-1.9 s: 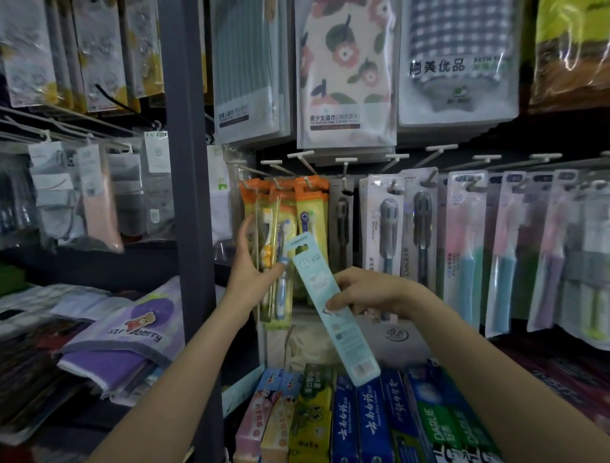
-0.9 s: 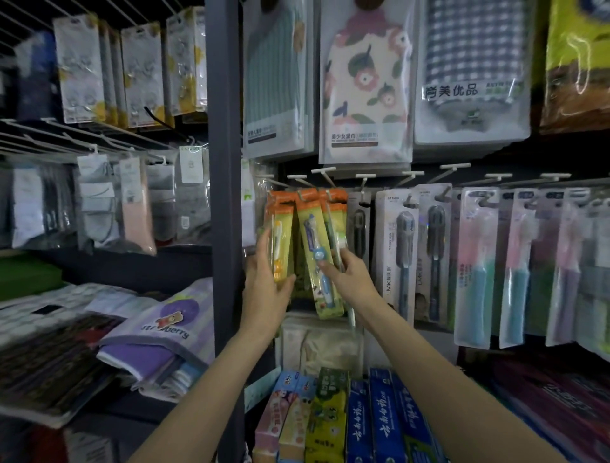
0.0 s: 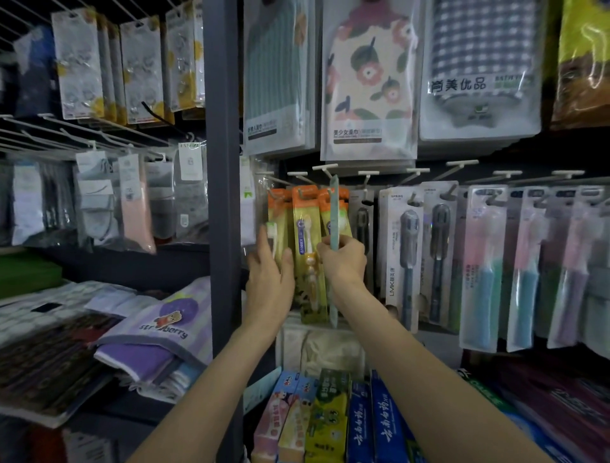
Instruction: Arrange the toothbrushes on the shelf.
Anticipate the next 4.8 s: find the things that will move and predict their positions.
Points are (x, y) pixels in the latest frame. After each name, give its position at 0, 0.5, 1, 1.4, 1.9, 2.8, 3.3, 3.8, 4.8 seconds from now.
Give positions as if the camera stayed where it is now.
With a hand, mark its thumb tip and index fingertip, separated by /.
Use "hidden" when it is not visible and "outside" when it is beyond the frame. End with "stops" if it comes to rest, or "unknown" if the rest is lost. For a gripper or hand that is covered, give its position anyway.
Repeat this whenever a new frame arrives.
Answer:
yellow toothbrush pack with teal back: (335, 250) (360, 280) (372, 276) (363, 269) (307, 253) (302, 245) stops
yellow pack with orange toothbrush: (278, 250) (285, 261) (294, 255) (303, 252) hidden hidden hidden hidden hidden
yellow pack with green toothbrush: (261, 388) (261, 388) (261, 388) (261, 388) (261, 388) (195, 445) (135, 407) (157, 374) (284, 266)
yellow pack with orange toothbrush: hidden hidden hidden hidden hidden hidden hidden (290, 333) (355, 268)
left hand: (286, 246)/(264, 217) (292, 250)/(268, 222) (303, 241)/(280, 209) (308, 252)/(296, 216) (267, 279)/(277, 255) (195, 460)/(174, 438) (109, 392)/(95, 364) (173, 271)/(169, 275) (257, 214)/(257, 202)
right hand: (322, 239)/(321, 236) (334, 244)/(341, 263) (365, 256)/(366, 243) (353, 256)/(356, 230) (310, 235)/(320, 221) (224, 442)/(211, 423) (159, 374)/(166, 375) (269, 260)/(274, 266) (320, 233)/(324, 201)

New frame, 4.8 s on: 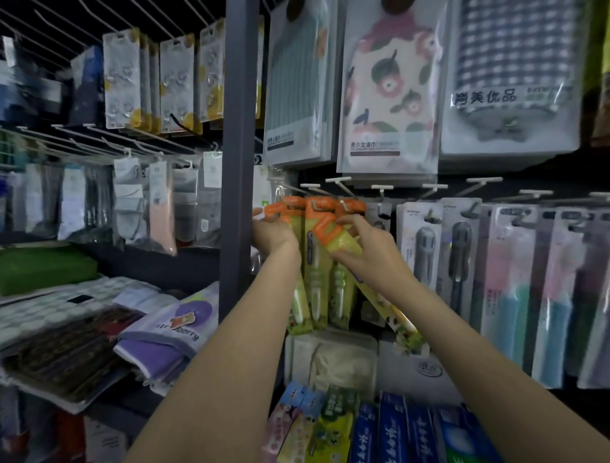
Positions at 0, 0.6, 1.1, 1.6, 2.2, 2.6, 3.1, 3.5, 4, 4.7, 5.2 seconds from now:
yellow pack with green toothbrush: (294, 277) (297, 262) (287, 256) stops
yellow pack with orange toothbrush: (367, 284) (370, 285) (349, 270) (345, 264) stops
left hand: (270, 223)/(270, 211) (291, 219)/(279, 199) (322, 266)/(298, 234) (320, 301)/(298, 254) (320, 320)/(324, 279) (337, 327)/(350, 281) (328, 324)/(340, 288) (326, 329)/(335, 289) (338, 357)/(352, 321) (441, 277)/(388, 236) (444, 293)/(408, 247)
right hand: (330, 247)/(336, 214) (332, 247)/(348, 223) (343, 220)/(355, 219) (337, 296)/(353, 263) (393, 319)/(399, 285) (376, 303)/(373, 266) (376, 295)/(396, 272) (389, 301)/(389, 287) (390, 351)/(388, 338) (479, 293)/(526, 239) (543, 311)/(597, 275)

